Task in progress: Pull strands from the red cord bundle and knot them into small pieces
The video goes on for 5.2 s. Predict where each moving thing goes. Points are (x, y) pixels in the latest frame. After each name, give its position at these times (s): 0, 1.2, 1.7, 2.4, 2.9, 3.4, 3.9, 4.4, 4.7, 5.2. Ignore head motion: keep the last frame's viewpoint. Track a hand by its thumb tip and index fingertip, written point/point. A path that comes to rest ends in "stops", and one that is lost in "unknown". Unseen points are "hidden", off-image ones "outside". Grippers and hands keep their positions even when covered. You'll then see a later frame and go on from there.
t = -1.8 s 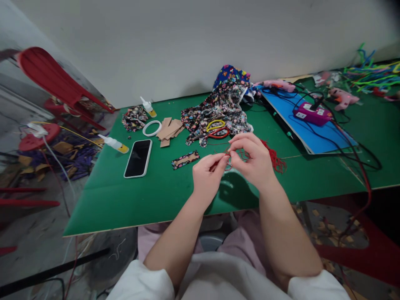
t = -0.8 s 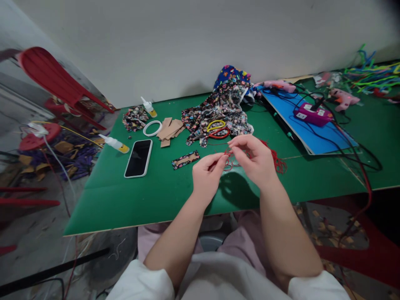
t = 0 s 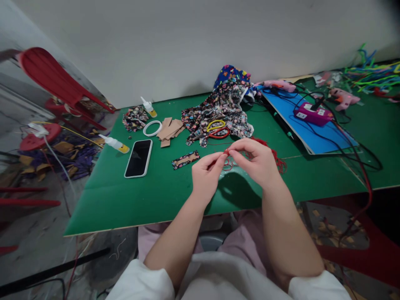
left hand: (226, 155)/(227, 154) (228, 158)/(229, 157) (233, 163)/(236, 164) (232, 162)/(235, 164) (231, 160)/(233, 163) (230, 160)/(233, 159) (228, 157)/(230, 157) (220, 155)/(223, 154) (220, 156)/(224, 157) (222, 157)/(225, 158)
right hand: (231, 152)/(228, 154) (238, 145)/(232, 144) (232, 157)/(228, 155) (232, 157)/(228, 155) (232, 156)/(226, 155) (232, 154)/(227, 157) (232, 153)/(227, 154) (221, 161)/(218, 149) (222, 159)/(219, 153) (225, 157)/(224, 155)

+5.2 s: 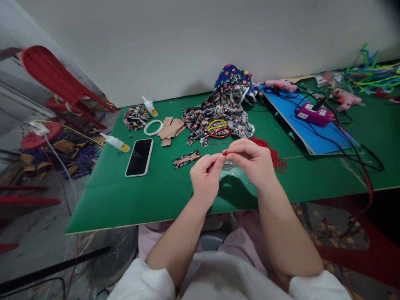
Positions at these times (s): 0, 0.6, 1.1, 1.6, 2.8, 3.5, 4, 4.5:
short piece of red cord: (224, 154) (224, 153) (222, 153) (224, 154) (228, 156) (231, 156) (220, 163) (199, 158)
left hand: (223, 157)/(226, 158) (224, 156)/(227, 158) (224, 155)/(226, 160) (225, 156)/(228, 162) (228, 157)/(229, 160) (226, 168)/(228, 173) (212, 179)/(215, 181) (198, 160)/(207, 148)
right hand: (226, 156)/(225, 155) (228, 153)/(228, 154) (222, 159)/(221, 151) (224, 159)/(226, 154) (227, 149)/(229, 149) (241, 134)/(245, 137) (232, 133)/(237, 136) (200, 155)/(203, 157)

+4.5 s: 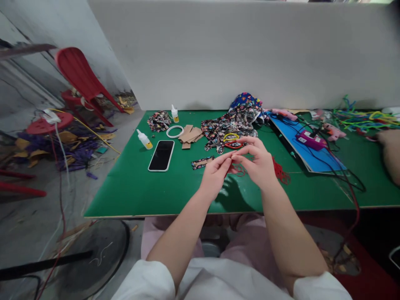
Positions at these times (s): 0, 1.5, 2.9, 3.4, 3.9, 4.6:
short piece of red cord: (232, 157) hidden hidden (233, 175) (231, 167) (245, 185)
left hand: (233, 158)/(237, 151) (234, 203)/(244, 192) (246, 185)/(246, 174) (231, 167)/(232, 159) (235, 167)/(235, 173) (239, 184)/(245, 183)
right hand: (233, 155)/(235, 156) (243, 188)/(242, 199) (235, 179)/(232, 180) (232, 166)/(233, 167) (231, 163)/(233, 165) (236, 161)/(235, 149)

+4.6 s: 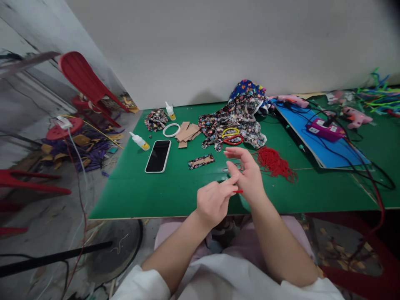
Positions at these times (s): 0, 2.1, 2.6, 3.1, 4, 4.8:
short piece of red cord: (237, 192) (232, 168) (240, 164) (229, 147) (217, 164) (199, 171)
left hand: (230, 191)/(238, 189) (228, 171)/(230, 170) (237, 166)/(239, 165) (227, 145)/(231, 150) (216, 163)/(219, 167) (195, 170)/(199, 174)

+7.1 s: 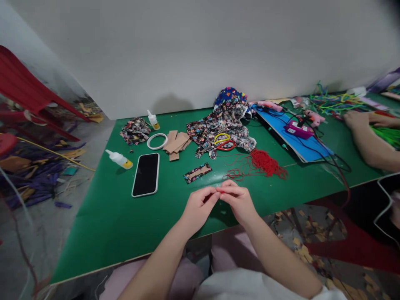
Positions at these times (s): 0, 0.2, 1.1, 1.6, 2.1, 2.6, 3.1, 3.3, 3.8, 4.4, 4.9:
short piece of red cord: (220, 192) (224, 191) (236, 187) (272, 181) (243, 152) (236, 153) (227, 160) (230, 159) (233, 159) (228, 180) (216, 193)
left hand: (220, 193)/(222, 198) (224, 192)/(228, 196) (222, 197)/(222, 201) (225, 201)/(224, 203) (243, 180)/(239, 167) (235, 164)/(235, 166) (226, 157)/(225, 158) (227, 157)/(225, 159) (233, 159)/(230, 155) (230, 182)/(229, 178) (208, 194)/(207, 186)
right hand: (218, 196)/(217, 189) (224, 194)/(225, 191) (256, 172)/(256, 173) (288, 176)/(287, 176) (246, 146)/(246, 146) (241, 149)/(241, 150) (230, 161)/(231, 162) (235, 158)/(235, 159) (240, 151)/(241, 152) (232, 173)/(233, 172) (223, 192)/(225, 190)

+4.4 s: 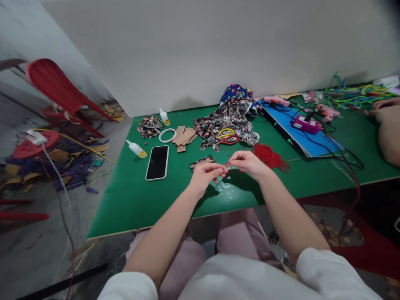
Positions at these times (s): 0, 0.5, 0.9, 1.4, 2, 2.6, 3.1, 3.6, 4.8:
short piece of red cord: (226, 169) (212, 178) (203, 173) (184, 164) (187, 160) (190, 159) stops
left hand: (226, 170)/(226, 167) (204, 178)/(204, 172) (195, 167)/(196, 166) (179, 154)/(182, 155) (185, 158)/(188, 158) (188, 161)/(189, 161) stops
right hand: (230, 163)/(231, 163) (219, 177)/(221, 177) (211, 180)/(214, 179) (193, 171)/(197, 170) (188, 160)/(190, 160) (189, 160)/(192, 160) (189, 162)/(191, 161) (190, 159)/(192, 159) (191, 159)/(192, 158)

